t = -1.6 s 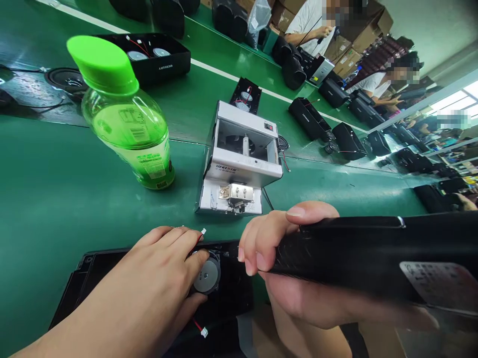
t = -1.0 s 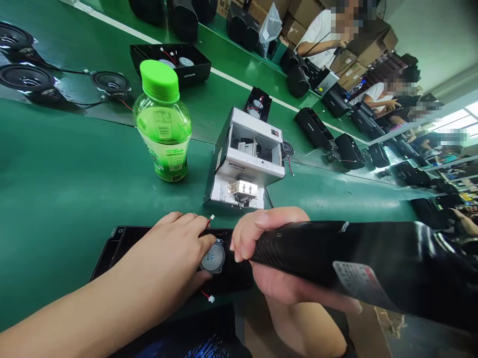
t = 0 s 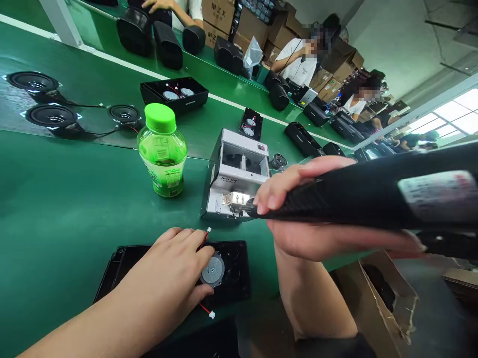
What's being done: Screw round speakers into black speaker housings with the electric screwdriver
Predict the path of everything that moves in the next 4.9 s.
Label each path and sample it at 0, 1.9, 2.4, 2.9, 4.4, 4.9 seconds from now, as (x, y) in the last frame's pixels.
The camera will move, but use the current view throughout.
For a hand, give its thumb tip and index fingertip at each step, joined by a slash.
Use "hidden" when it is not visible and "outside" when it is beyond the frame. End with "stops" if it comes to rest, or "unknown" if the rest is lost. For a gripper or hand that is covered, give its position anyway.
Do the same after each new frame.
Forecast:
black electric screwdriver: (373, 194) (300, 330) (305, 353) (381, 255) (236, 245) (259, 235)
black housing with two speakers: (190, 272) (189, 278) (190, 275) (175, 283) (179, 283) (172, 278)
left hand: (200, 282)/(208, 260) (205, 278)/(208, 264) (203, 277)/(206, 266) (206, 317)/(214, 298) (207, 320)/(213, 308) (197, 310)/(208, 292)

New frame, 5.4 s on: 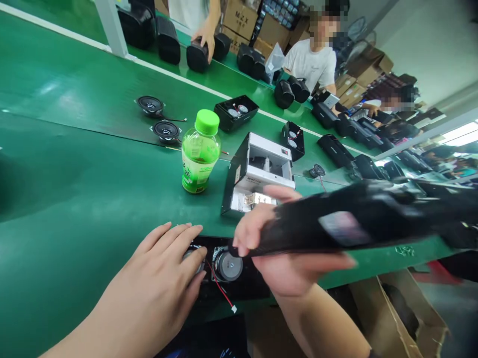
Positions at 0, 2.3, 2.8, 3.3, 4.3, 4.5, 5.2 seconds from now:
black electric screwdriver: (329, 221) hidden hidden hidden outside outside outside
left hand: (196, 264)/(204, 256) (180, 271)/(201, 237) (173, 262)/(188, 259) (187, 272)/(199, 255) (190, 273)/(196, 261) (189, 273)/(197, 259) (177, 273)/(198, 255)

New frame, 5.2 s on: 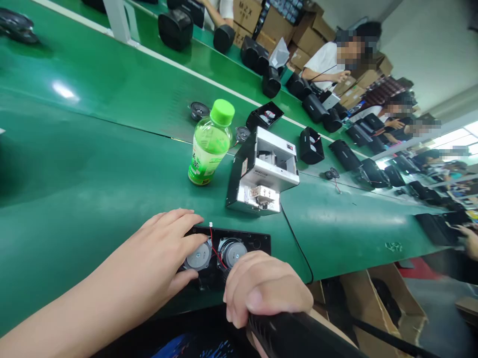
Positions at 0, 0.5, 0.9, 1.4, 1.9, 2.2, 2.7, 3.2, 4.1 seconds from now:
black electric screwdriver: (299, 336) (433, 179) (366, 164) (334, 194) (302, 193) (302, 194) (303, 191) (304, 190) (305, 213)

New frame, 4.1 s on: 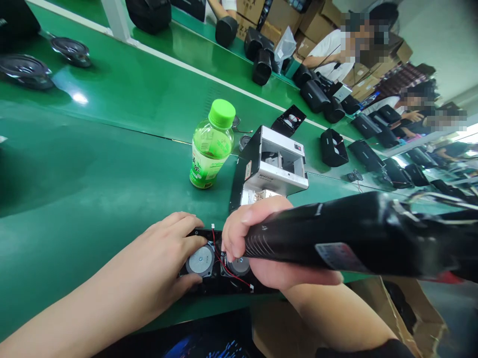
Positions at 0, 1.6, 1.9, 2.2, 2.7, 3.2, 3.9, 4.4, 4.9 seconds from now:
black electric screwdriver: (317, 235) (427, 182) hidden (339, 333) (300, 324) outside hidden (424, 169) hidden
left hand: (192, 271)/(204, 259) (184, 264)/(204, 250) (185, 267)/(205, 252) (189, 269)/(205, 255) (190, 274)/(204, 259) (188, 273)/(201, 261) (186, 268)/(206, 251) (190, 288)/(190, 215) (197, 297)/(188, 218)
right hand: (343, 291)/(240, 223) outside/(366, 163) unknown

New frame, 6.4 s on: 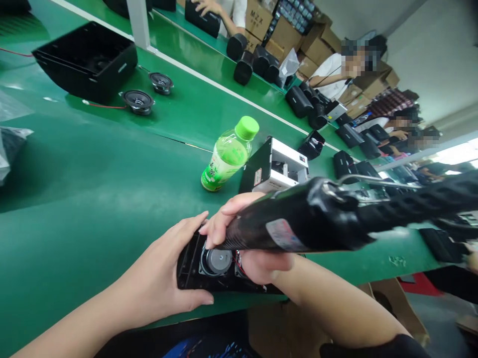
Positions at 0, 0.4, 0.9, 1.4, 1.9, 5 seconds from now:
black electric screwdriver: (280, 221) (397, 225) (426, 191) (368, 241) (273, 322) (326, 209)
black housing with two speakers: (230, 266) (225, 264) (223, 261) (230, 263) (230, 262) (238, 115)
left hand: (207, 289)/(207, 218) (195, 281)/(196, 215) (189, 279)/(190, 215) (201, 293)/(200, 213) (209, 298)/(211, 211) (238, 111)/(229, 101)

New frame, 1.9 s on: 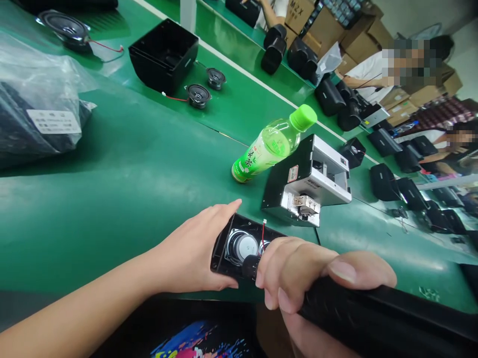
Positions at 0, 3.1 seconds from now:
black electric screwdriver: (366, 316) (366, 219)
black housing with two speakers: (255, 254) (273, 109)
left hand: (231, 284)/(240, 201) (274, 105)/(266, 93)
right hand: (355, 284)/(331, 286) (389, 210)/(345, 200)

